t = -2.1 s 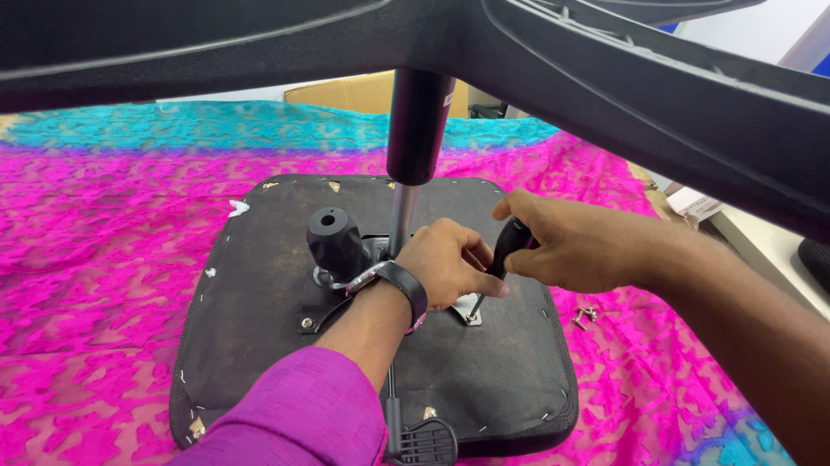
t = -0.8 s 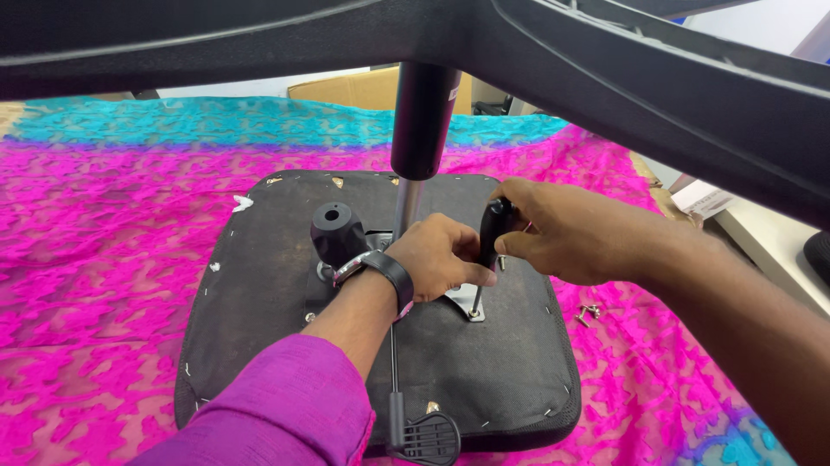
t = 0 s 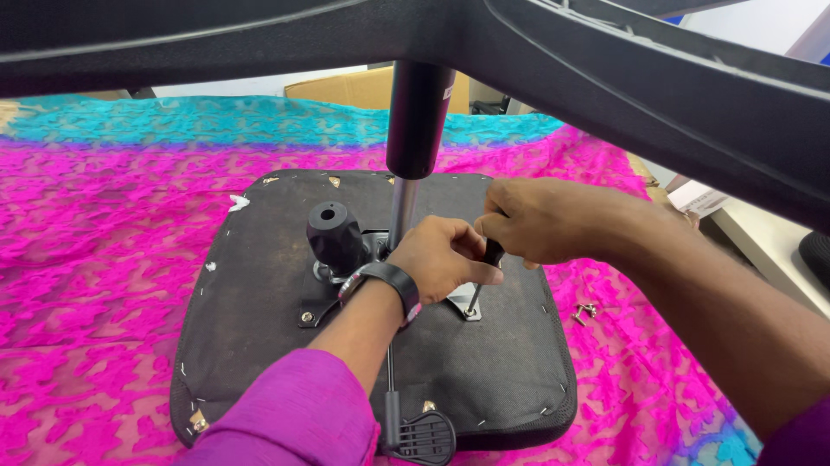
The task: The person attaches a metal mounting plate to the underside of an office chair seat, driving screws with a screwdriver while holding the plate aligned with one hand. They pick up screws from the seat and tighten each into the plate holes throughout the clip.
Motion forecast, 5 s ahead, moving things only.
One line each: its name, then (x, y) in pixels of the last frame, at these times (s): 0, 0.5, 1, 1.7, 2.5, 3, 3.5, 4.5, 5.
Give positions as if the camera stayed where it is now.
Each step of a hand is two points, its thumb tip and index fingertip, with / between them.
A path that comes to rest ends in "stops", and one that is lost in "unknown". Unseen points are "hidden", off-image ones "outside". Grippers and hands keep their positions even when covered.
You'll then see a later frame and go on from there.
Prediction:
black-handled screwdriver: (490, 259) (493, 257) (500, 262) (493, 259) (492, 260) (493, 263) (516, 287) (484, 261) (490, 258)
left hand: (499, 280)/(486, 259) (491, 285)/(498, 268) (513, 291)/(489, 269) (492, 284)/(502, 274) (509, 286)/(483, 277) (489, 287)/(501, 278) (522, 307)/(511, 280) (483, 287)/(492, 274) (502, 280)/(483, 258)
right hand: (490, 224)/(507, 234) (512, 250)/(511, 222) (484, 195)/(527, 247) (509, 260)/(504, 235) (472, 211)/(518, 266) (491, 244)/(509, 222) (504, 235)/(559, 257) (488, 260)/(480, 236) (461, 223)/(506, 215)

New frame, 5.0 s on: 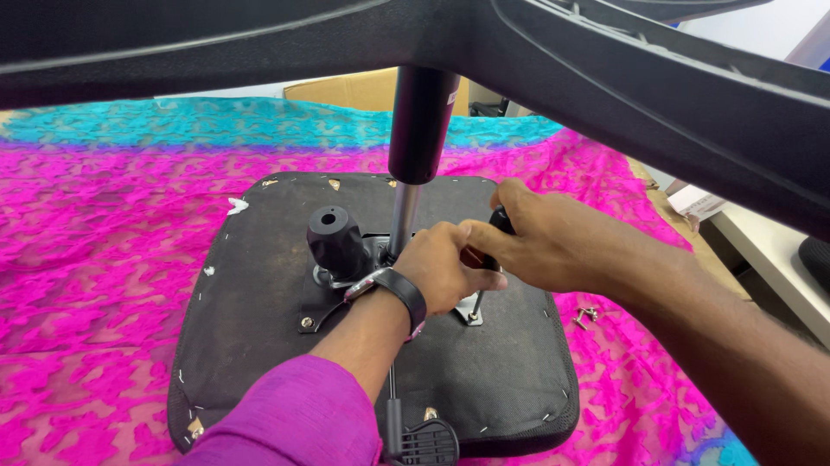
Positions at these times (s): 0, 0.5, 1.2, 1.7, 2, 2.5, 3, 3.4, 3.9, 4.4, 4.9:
left hand: (502, 283)/(483, 261) (508, 288)/(483, 267) (498, 287)/(487, 269) (512, 281)/(480, 268) (498, 286)/(498, 274) (501, 294)/(490, 274) (518, 288)/(481, 274) (494, 287)/(499, 260) (496, 286)/(491, 268) (504, 276)/(479, 265) (481, 275)/(490, 258)
right hand: (462, 227)/(506, 218) (483, 221)/(503, 231) (483, 249)/(496, 212) (492, 216)/(523, 238) (464, 248)/(471, 252) (463, 266)/(480, 225) (485, 222)/(525, 244) (484, 239)/(508, 217) (496, 261)/(488, 224) (473, 218)/(488, 208) (471, 230)/(469, 187)

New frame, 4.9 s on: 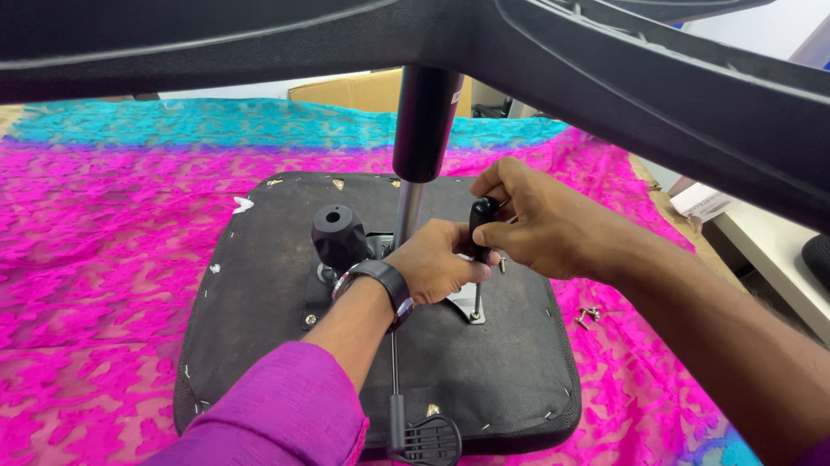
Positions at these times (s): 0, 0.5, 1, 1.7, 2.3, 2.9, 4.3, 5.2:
black-handled screwdriver: (481, 255) (482, 255) (488, 254) (490, 258) (493, 251) (498, 255) (488, 258) (489, 257)
left hand: (486, 274)/(495, 258) (501, 277)/(479, 263) (503, 279)/(491, 256) (491, 274)/(494, 265) (492, 262)/(499, 253) (507, 273)/(484, 253) (491, 279)/(502, 269) (498, 280)/(501, 269)
right hand: (476, 230)/(474, 187) (460, 223)/(466, 237) (477, 210)/(491, 207) (487, 225)/(488, 200) (499, 219)/(504, 192) (489, 208)/(494, 216) (500, 224)/(482, 195) (495, 215)/(486, 198)

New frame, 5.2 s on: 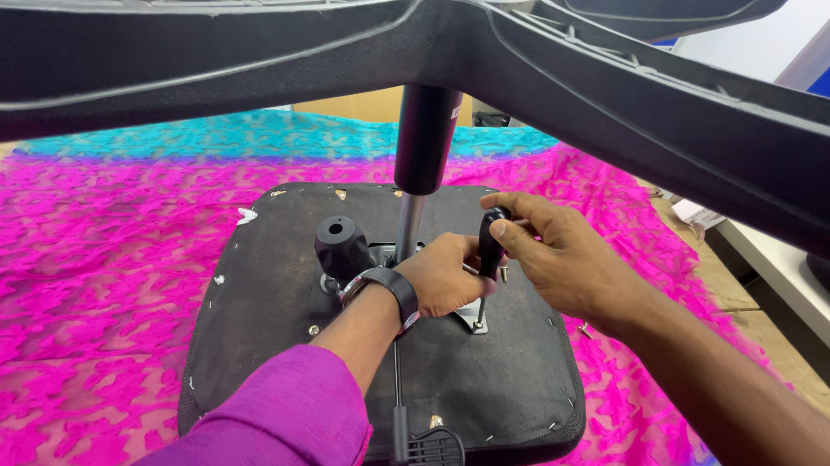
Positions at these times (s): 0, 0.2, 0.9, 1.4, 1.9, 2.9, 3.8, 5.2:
black-handled screwdriver: (489, 265) (490, 265) (491, 267) (490, 262) (486, 264) (498, 269) (495, 237) (502, 264)
left hand: (498, 288)/(501, 277) (495, 288)/(499, 277) (511, 285)/(501, 272) (505, 278)/(492, 265) (503, 277)/(504, 260) (506, 278)/(501, 267) (503, 247)/(502, 230) (519, 279)/(496, 255)
right hand: (494, 224)/(486, 207) (507, 222)/(485, 204) (497, 235)/(482, 209) (501, 218)/(481, 210) (505, 215)/(487, 212) (516, 217)/(492, 218) (508, 200)/(502, 195) (496, 224)/(492, 230)

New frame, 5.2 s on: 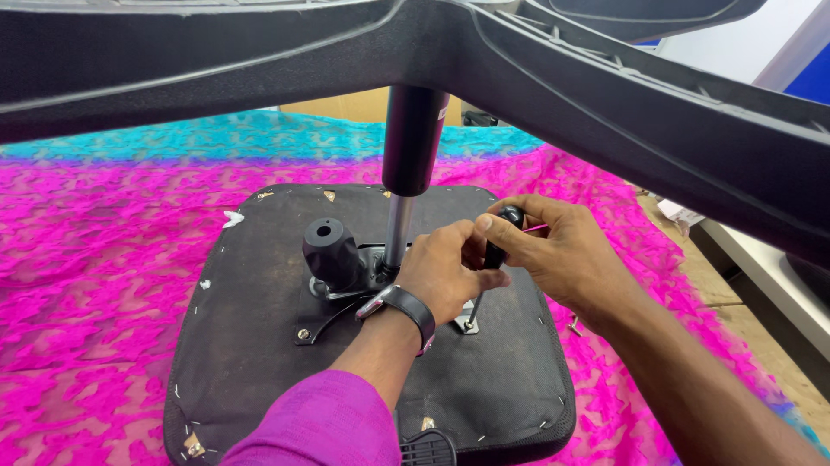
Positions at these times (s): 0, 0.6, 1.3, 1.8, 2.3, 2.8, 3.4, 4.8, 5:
left hand: (508, 280)/(485, 255) (491, 296)/(500, 282) (511, 299)/(469, 280) (494, 288)/(498, 270) (504, 288)/(467, 277) (488, 279)/(495, 275) (498, 289)/(485, 266) (491, 285)/(481, 266) (505, 284)/(471, 266)
right hand: (485, 224)/(481, 230) (490, 246)/(478, 214) (472, 238)/(486, 266) (503, 247)/(482, 212) (481, 221)/(476, 209) (518, 224)/(500, 210) (498, 231)/(496, 205) (511, 218)/(485, 206) (489, 223)/(475, 228)

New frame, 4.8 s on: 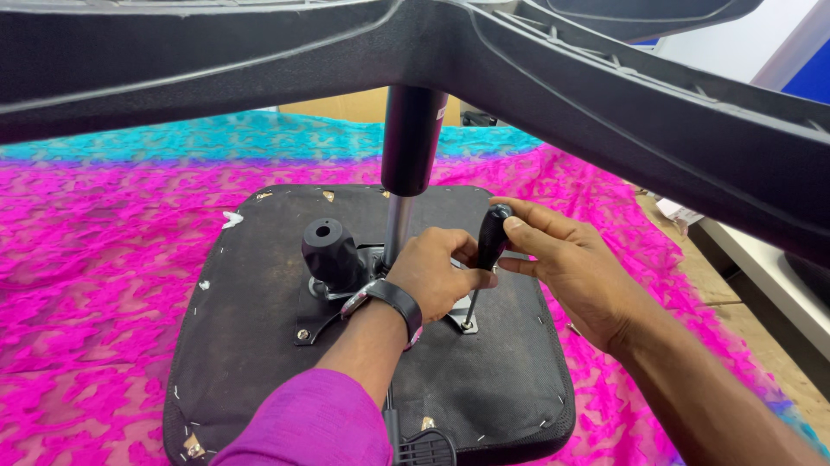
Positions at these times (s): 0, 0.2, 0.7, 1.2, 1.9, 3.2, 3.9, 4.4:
left hand: (491, 284)/(481, 265) (505, 283)/(471, 266) (486, 285)/(495, 275) (500, 286)/(467, 269) (482, 287)/(487, 277) (495, 282)/(474, 268) (491, 287)/(495, 265) (508, 293)/(471, 277)
right hand: (511, 217)/(485, 205) (489, 223)/(475, 228) (513, 220)/(482, 209) (483, 219)/(469, 238) (518, 214)/(486, 210) (506, 221)/(474, 238) (508, 224)/(483, 226) (485, 217)/(478, 251)

